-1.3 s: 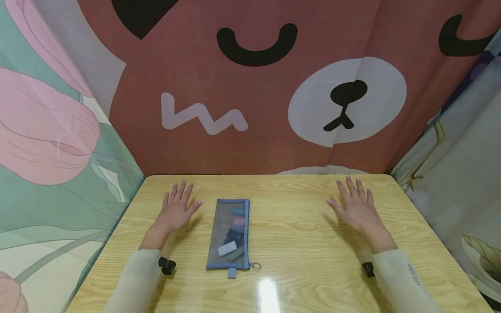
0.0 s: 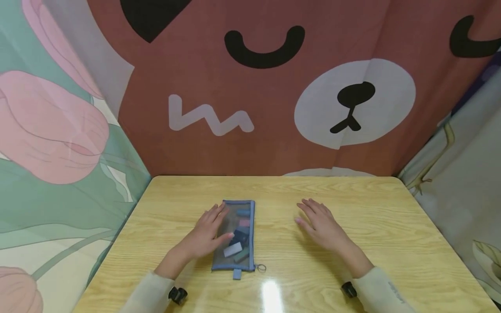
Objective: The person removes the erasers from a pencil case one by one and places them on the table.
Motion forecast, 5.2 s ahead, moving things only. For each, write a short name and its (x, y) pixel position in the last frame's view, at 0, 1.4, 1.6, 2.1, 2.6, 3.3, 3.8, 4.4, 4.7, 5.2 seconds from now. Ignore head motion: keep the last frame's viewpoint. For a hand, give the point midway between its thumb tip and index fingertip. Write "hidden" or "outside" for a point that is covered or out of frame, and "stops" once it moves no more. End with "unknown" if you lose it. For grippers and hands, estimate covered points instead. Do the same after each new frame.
left hand: (232, 221) (248, 238) (249, 238) unknown
right hand: (300, 212) (265, 240) (262, 244) (258, 254) (260, 262) (262, 270) (260, 267) (260, 264) (259, 260) (260, 251)

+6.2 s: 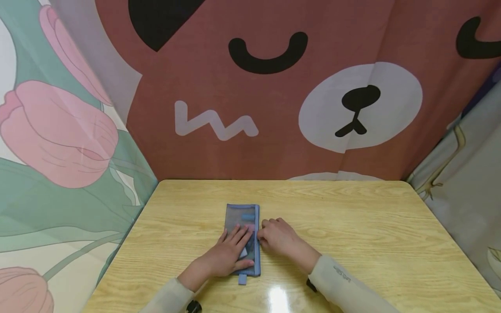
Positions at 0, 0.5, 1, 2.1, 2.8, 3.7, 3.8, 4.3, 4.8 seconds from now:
right hand: (264, 242) (264, 236) (264, 230) (265, 218) (264, 208) (264, 207) (265, 207) (265, 206) (263, 212)

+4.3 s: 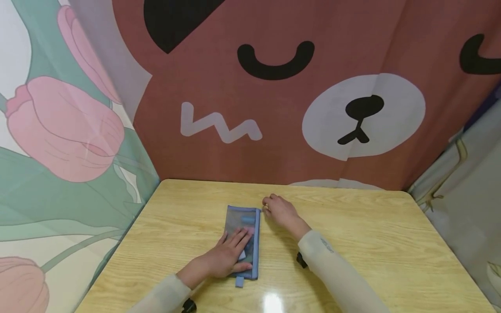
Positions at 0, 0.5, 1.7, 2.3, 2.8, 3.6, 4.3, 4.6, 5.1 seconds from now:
right hand: (266, 209) (263, 216) (267, 224) (269, 225) (266, 223) (257, 221) stops

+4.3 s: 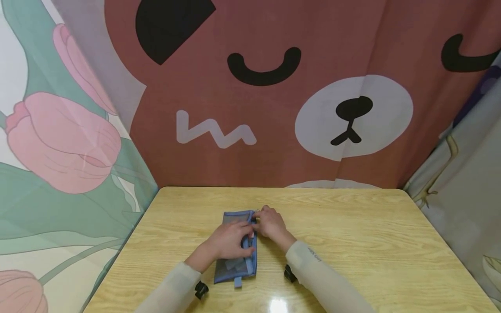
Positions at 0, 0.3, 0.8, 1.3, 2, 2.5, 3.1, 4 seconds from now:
light blue eraser: hidden hidden (250, 222) (253, 222) (262, 221) (270, 222) (283, 221) (297, 225)
left hand: (254, 246) (253, 243) (249, 241) (246, 236) stops
right hand: (253, 223) (252, 225) (253, 223) (260, 222) (269, 222) (276, 223) (289, 223) (305, 226)

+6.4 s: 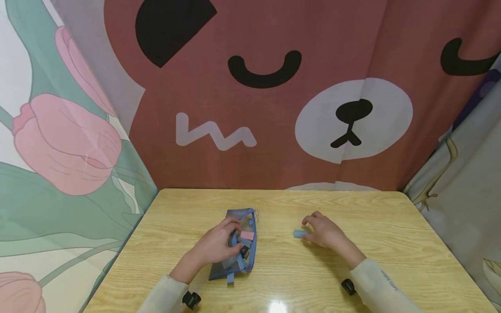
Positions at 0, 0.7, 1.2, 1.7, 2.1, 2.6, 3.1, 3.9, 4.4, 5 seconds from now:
right hand: (304, 233) (296, 228) (290, 228) (281, 227) (275, 228) (268, 229) (261, 233) (253, 237) stops

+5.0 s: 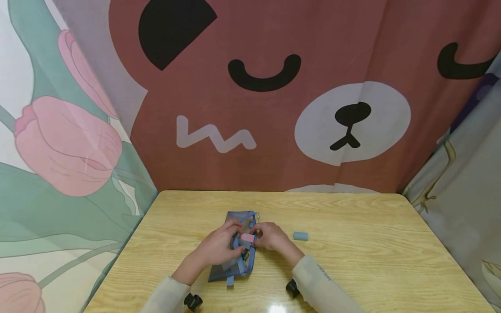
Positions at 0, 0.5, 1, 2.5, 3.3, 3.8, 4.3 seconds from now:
pink eraser: (247, 237) (248, 237) (249, 235) (263, 228) (274, 225) (281, 223) (292, 222)
right hand: (253, 242) (254, 240) (255, 236) (269, 230) (280, 228) (288, 225) (299, 223)

